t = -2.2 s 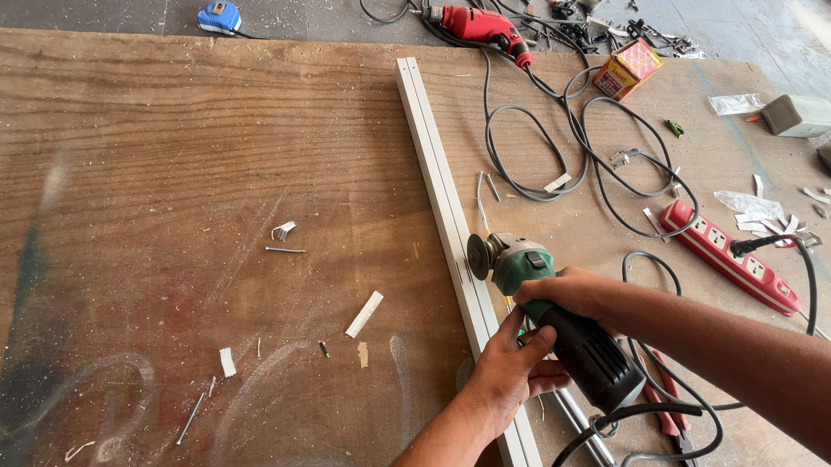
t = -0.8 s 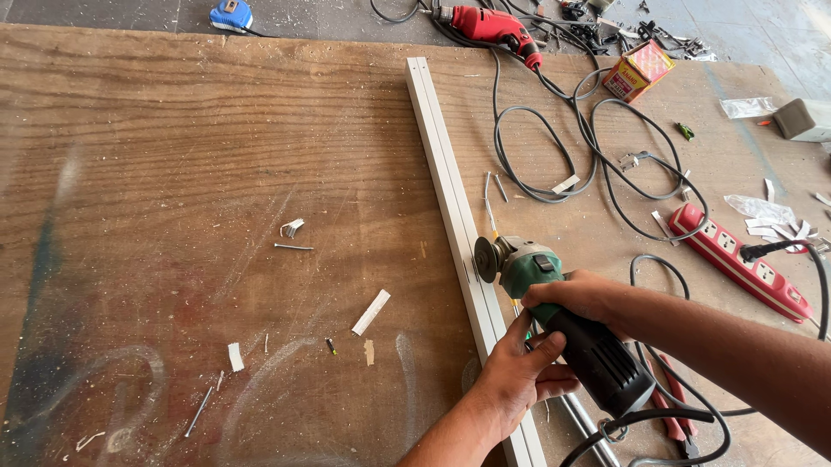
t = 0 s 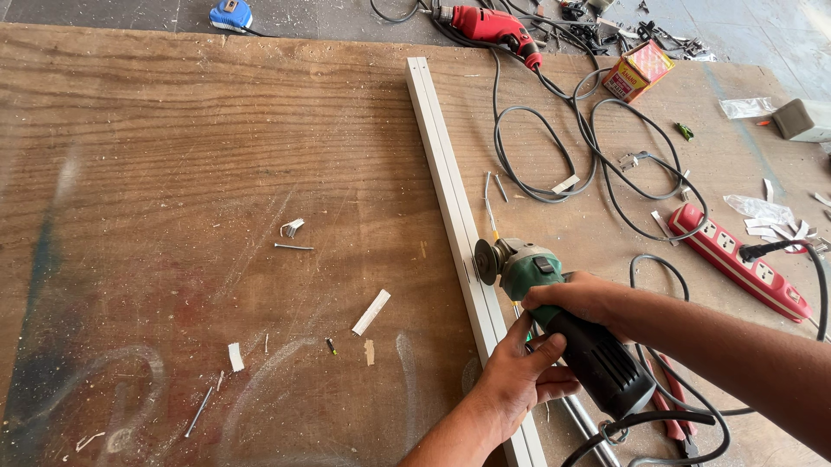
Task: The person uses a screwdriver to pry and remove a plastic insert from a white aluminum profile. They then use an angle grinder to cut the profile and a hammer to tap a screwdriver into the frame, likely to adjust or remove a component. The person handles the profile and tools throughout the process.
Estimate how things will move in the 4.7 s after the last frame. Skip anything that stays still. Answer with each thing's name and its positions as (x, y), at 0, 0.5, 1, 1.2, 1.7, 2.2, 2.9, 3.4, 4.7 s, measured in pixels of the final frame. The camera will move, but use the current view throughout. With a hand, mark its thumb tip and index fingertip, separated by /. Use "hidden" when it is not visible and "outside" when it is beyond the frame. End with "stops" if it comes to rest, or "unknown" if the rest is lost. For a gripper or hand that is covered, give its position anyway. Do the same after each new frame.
green and black angle grinder: (569, 327) (579, 334) (581, 329) (578, 327) (576, 327) (576, 323) (579, 325) (579, 329) (669, 398)
left hand: (560, 334)/(542, 307) (570, 343)/(547, 312) (572, 338)/(547, 306) (570, 337)/(549, 307) (568, 335)/(545, 303) (569, 337)/(541, 303) (572, 337)/(538, 306) (573, 340)/(541, 307) (504, 354)/(453, 318)
right hand: (529, 303)/(545, 317) (537, 309)/(547, 323) (540, 305)/(553, 319) (538, 305)/(550, 318) (536, 304)/(548, 313) (536, 301)/(547, 313) (538, 302)/(552, 309) (538, 306)/(551, 315) (642, 380)/(644, 396)

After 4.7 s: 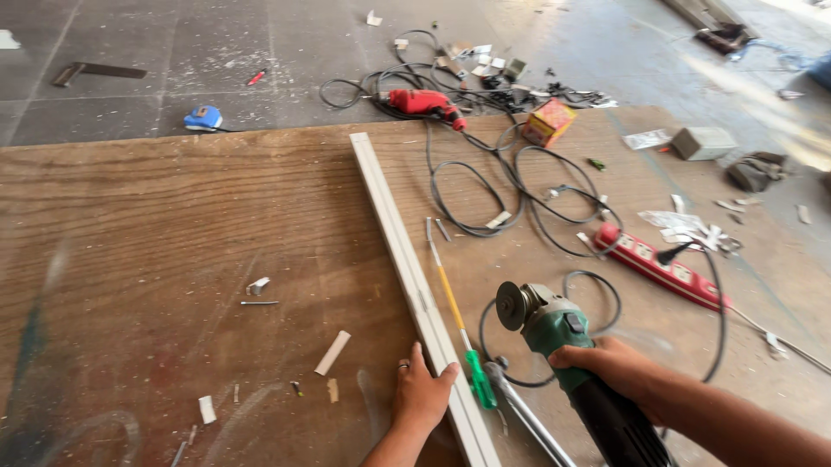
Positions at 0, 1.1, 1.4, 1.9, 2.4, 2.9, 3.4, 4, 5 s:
green and black angle grinder: (582, 374) (502, 326) (503, 325) (503, 326) (503, 326) (506, 328) (578, 345) (656, 387) (613, 327)
pair of white aluminum profiles: (423, 301) (416, 293) (416, 293) (416, 292) (416, 293) (416, 293) (416, 305) (401, 293) hidden
left hand: (456, 365)/(411, 342) (443, 348)/(417, 333) (443, 349)/(418, 332) (443, 348)/(418, 333) (445, 348)/(418, 332) (448, 352)/(418, 334) (478, 387)/(416, 358) (434, 353)/(402, 350) unknown
right hand: (555, 360)/(568, 378) (472, 313)/(495, 318) (472, 314)/(495, 317) (471, 315)/(495, 319) (472, 317)/(497, 318) (475, 317)/(497, 320) (540, 323)/(557, 342) (633, 378)/(639, 396) (589, 311)/(592, 334)

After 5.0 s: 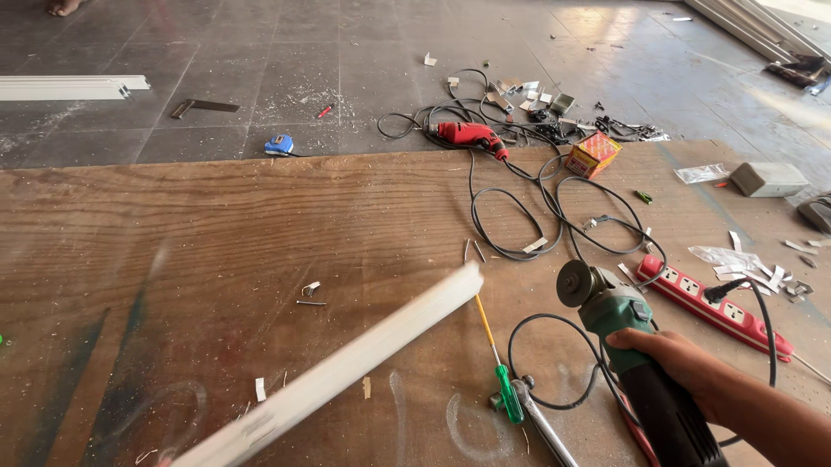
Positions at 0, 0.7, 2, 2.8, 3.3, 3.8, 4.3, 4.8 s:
green and black angle grinder: (639, 358) (595, 370) (525, 385) (522, 389) (522, 388) (519, 388) (522, 389) (531, 395)
pair of white aluminum profiles: hidden (385, 378) (423, 359) stops
right hand: (613, 339)/(618, 365) (563, 353)/(580, 369) (495, 382)/(515, 386) (492, 386)/(510, 383) (493, 387)/(511, 385) (489, 388)/(509, 386) (493, 389)/(513, 382) (498, 390)/(514, 391)

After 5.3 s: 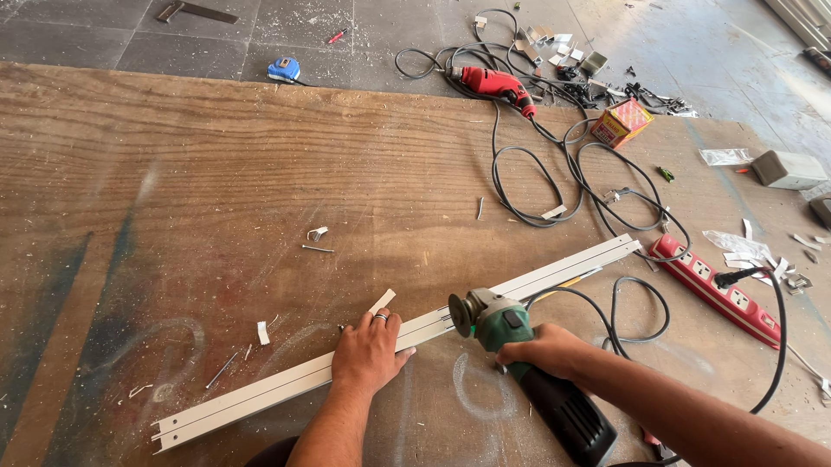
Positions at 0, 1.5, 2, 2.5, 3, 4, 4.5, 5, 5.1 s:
green and black angle grinder: (530, 366) (525, 370) (523, 365) (551, 348) (539, 346) (540, 347) (540, 341) (524, 350) (521, 352)
right hand: (504, 363)/(519, 363) (497, 367)/(515, 365) (496, 364)/(516, 360) (522, 339)/(539, 340) (511, 341)/(528, 343) (511, 342)/(527, 338) (511, 334)/(524, 335) (496, 343)/(509, 346) (492, 346)/(504, 349)

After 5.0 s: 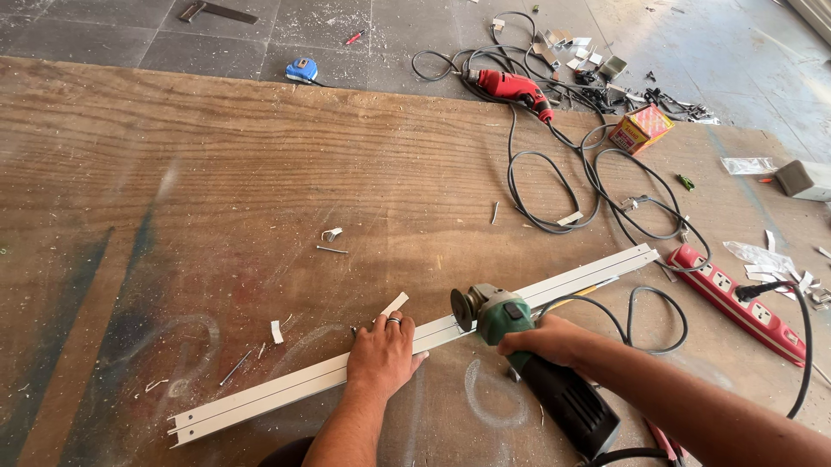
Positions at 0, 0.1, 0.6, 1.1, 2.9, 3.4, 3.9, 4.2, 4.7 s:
left hand: (424, 358)/(400, 321) (424, 358)/(400, 322) (424, 358)/(401, 322) (424, 360)/(400, 321) (412, 368)/(392, 342) (409, 370)/(396, 345) (410, 371)/(396, 345) (415, 374)/(400, 348) (414, 376)/(401, 355)
right hand: (505, 352)/(518, 354) (502, 354)/(514, 358) (501, 357)/(517, 356) (500, 360)/(521, 356) outside unknown

